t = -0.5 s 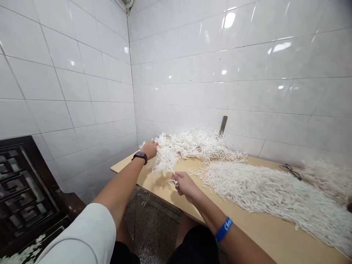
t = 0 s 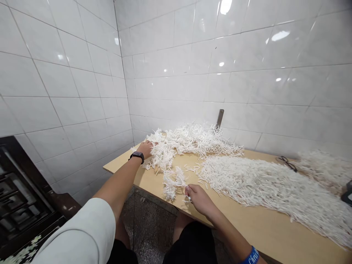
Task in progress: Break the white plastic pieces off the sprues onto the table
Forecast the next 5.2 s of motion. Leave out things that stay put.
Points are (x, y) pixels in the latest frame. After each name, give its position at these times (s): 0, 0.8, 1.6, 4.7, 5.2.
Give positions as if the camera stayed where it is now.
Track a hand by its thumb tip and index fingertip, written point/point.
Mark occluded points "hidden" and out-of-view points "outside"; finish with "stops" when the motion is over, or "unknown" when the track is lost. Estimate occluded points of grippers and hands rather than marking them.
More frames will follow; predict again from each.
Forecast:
white plastic sprue with branching pieces: (174, 182) (185, 127) (182, 156) outside (157, 248)
left hand: (153, 152)/(157, 146) (163, 153)/(160, 146) (177, 149)/(167, 151) (174, 257)/(180, 261) (157, 235)/(162, 234)
right hand: (186, 186)/(187, 196) (190, 111)/(191, 116) (196, 148)/(201, 154) (155, 263)/outside (162, 232)/(157, 238)

